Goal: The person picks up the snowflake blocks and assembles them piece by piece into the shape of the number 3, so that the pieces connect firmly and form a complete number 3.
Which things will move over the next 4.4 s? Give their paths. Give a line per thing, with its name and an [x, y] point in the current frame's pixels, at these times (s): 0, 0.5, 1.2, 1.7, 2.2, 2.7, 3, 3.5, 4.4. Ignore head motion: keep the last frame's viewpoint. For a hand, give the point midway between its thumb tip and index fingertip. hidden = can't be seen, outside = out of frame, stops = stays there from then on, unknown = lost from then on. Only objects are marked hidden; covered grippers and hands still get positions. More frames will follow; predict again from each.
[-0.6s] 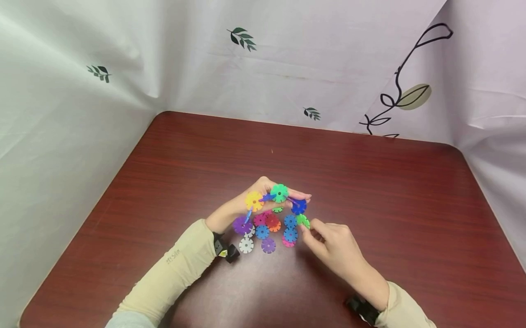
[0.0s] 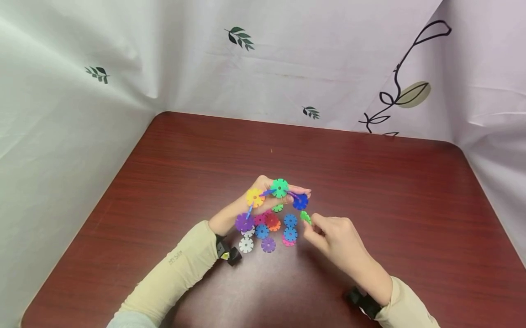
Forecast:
curved chain of multicolored snowflake blocks: [279, 188] [282, 192] [281, 195] [277, 184] [278, 187] [277, 189] [275, 189] [274, 185] [269, 182]
light green snowflake block: [306, 217] [304, 218] [306, 220] [290, 218] [292, 219] [293, 220] [292, 219] [295, 213] [292, 208]
pink snowflake block: [288, 242] [288, 242] [288, 242] [288, 242] [293, 234] [296, 235] [298, 237] [291, 228] [288, 223]
light blue snowflake block: [290, 234] [290, 234] [290, 234] [290, 234] [290, 234] [290, 234] [288, 244] [276, 268] [276, 268]
left hand: [299, 201] [299, 208] [302, 210] [292, 204] [291, 213] [295, 209] [294, 212] [296, 207] [293, 205]
right hand: [312, 233] [306, 235] [305, 237] [285, 237] [286, 236] [292, 241] [292, 245] [286, 241] [280, 236]

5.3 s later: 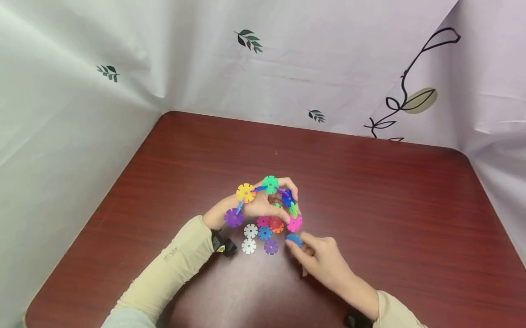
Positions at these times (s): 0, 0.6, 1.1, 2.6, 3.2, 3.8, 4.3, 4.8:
curved chain of multicolored snowflake blocks: [270, 184] [272, 184] [273, 184] [271, 184] [269, 178] [273, 179] [264, 174] [259, 172]
light green snowflake block: [293, 210] [295, 208] [298, 207] [297, 206] [298, 199] [298, 202] [292, 194] [286, 194]
pink snowflake block: [295, 222] [296, 221] [299, 220] [298, 219] [299, 214] [300, 217] [293, 209] [288, 209]
light blue snowflake block: [294, 240] [302, 236] [304, 235] [303, 232] [304, 228] [301, 229] [297, 222] [294, 220]
purple snowflake block: [270, 247] [270, 247] [270, 247] [270, 247] [270, 247] [270, 247] [270, 247] [283, 239]
left hand: [293, 212] [293, 209] [296, 208] [294, 208] [296, 201] [296, 201] [289, 196] [286, 195]
right hand: [288, 256] [298, 250] [300, 248] [297, 245] [296, 242] [290, 243] [270, 250] [279, 251]

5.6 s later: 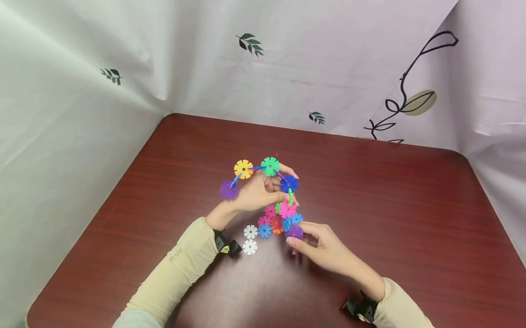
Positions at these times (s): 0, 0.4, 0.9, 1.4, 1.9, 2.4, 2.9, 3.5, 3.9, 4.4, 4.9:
curved chain of multicolored snowflake blocks: [270, 166] [273, 171] [275, 166] [277, 167] [268, 172] [264, 172] [266, 191] [262, 196] [264, 190] stops
light green snowflake block: [291, 197] [294, 200] [295, 196] [298, 197] [295, 196] [296, 192] [301, 199] [299, 199] [299, 197] [301, 195] [300, 191]
pink snowflake block: [288, 210] [290, 213] [292, 209] [295, 210] [296, 210] [297, 203] [305, 213] [306, 209] [305, 209] [307, 205] [307, 202]
light blue snowflake block: [287, 223] [290, 226] [290, 224] [294, 224] [297, 225] [304, 217] [314, 224] [312, 224] [311, 223] [313, 220] [313, 218]
purple snowflake block: [294, 233] [295, 236] [294, 237] [294, 236] [297, 236] [308, 229] hidden hidden hidden hidden hidden
left hand: [292, 190] [295, 201] [296, 193] [297, 198] [299, 199] [298, 192] [307, 205] [305, 205] [306, 205] [308, 202] [307, 197]
right hand: [287, 247] [286, 250] [287, 252] [287, 252] [289, 249] [292, 224] [295, 227] [293, 228] [292, 229] [295, 227] [295, 225]

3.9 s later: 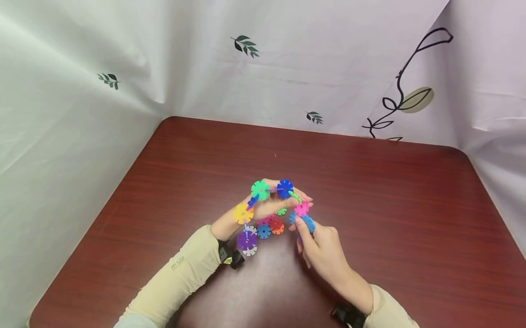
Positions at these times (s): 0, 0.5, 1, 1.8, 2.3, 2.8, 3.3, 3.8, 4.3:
curved chain of multicolored snowflake blocks: [261, 190] [262, 194] [262, 190] [264, 186] [272, 175] [271, 175] [276, 179] [278, 176] [275, 182]
light green snowflake block: [296, 197] [297, 195] [297, 191] [298, 197] [303, 200] [299, 203] [303, 207] [310, 201] [307, 195]
pink snowflake block: [302, 209] [304, 205] [304, 202] [303, 208] [303, 213] [298, 216] [301, 222] [310, 216] [310, 209]
light blue snowflake block: [308, 223] [311, 220] [310, 218] [303, 222] [298, 228] [289, 229] [290, 233] [301, 229] [312, 221]
left hand: [303, 204] [304, 202] [304, 197] [307, 204] [308, 209] [304, 211] [307, 216] [316, 211] [312, 200]
right hand: [290, 229] [292, 227] [293, 225] [289, 227] [278, 234] [284, 229] [285, 234] [291, 233] [300, 233]

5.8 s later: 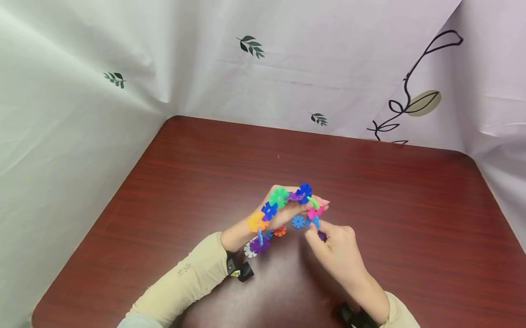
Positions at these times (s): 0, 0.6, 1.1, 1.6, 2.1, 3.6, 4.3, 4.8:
curved chain of multicolored snowflake blocks: [279, 197] [262, 169] [266, 174] [276, 176] [284, 176] [285, 179] [282, 181] [262, 170]
light green snowflake block: [313, 202] [300, 183] [303, 187] [312, 193] [313, 199] [304, 210] [296, 214] [280, 199]
pink snowflake block: [315, 212] [305, 195] [308, 200] [318, 207] [315, 213] [301, 222] [292, 225] [277, 212]
light blue snowflake block: [316, 221] [305, 210] [307, 213] [313, 219] [310, 225] [290, 231] [280, 233] [267, 221]
purple snowflake block: [322, 236] [307, 240] [304, 229] [306, 231] [298, 234] [279, 235] [267, 235] [255, 225]
left hand: [319, 208] [307, 190] [312, 193] [319, 204] [314, 219] [300, 224] [290, 226] [278, 211]
right hand: [314, 239] [301, 233] [297, 237] [300, 233] [291, 230] [295, 218] [299, 220] [299, 225]

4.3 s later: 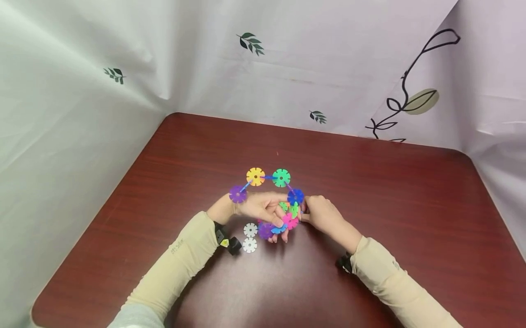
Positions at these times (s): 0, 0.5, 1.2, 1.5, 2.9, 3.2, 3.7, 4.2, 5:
curved chain of multicolored snowflake blocks: [281, 178] [261, 166] [252, 162] [255, 164] [287, 181] [292, 176] [290, 178] [292, 180] [264, 157]
light green snowflake block: [295, 210] [279, 195] [280, 181] [282, 182] [301, 213] [302, 210] [301, 210] [302, 208] [294, 174]
pink snowflake block: [290, 220] [276, 208] [282, 193] [284, 192] [299, 224] [299, 222] [299, 221] [300, 219] [298, 184]
light blue snowflake block: [279, 229] [266, 217] [277, 205] [280, 205] [290, 235] [291, 232] [289, 231] [291, 228] [294, 197]
purple snowflake block: [265, 231] [254, 221] [268, 212] [272, 212] [279, 240] [281, 239] [280, 235] [280, 234] [288, 206]
light blue snowflake block: hidden [299, 216] [300, 217] [293, 227] [273, 190] [277, 180] [273, 183] [279, 185] [293, 222]
left hand: [289, 222] [277, 207] [281, 193] [283, 194] [297, 225] [300, 224] [299, 221] [299, 218] [297, 182]
right hand: [298, 217] [297, 221] [298, 225] [293, 237] [269, 193] [272, 184] [270, 187] [276, 190] [291, 230]

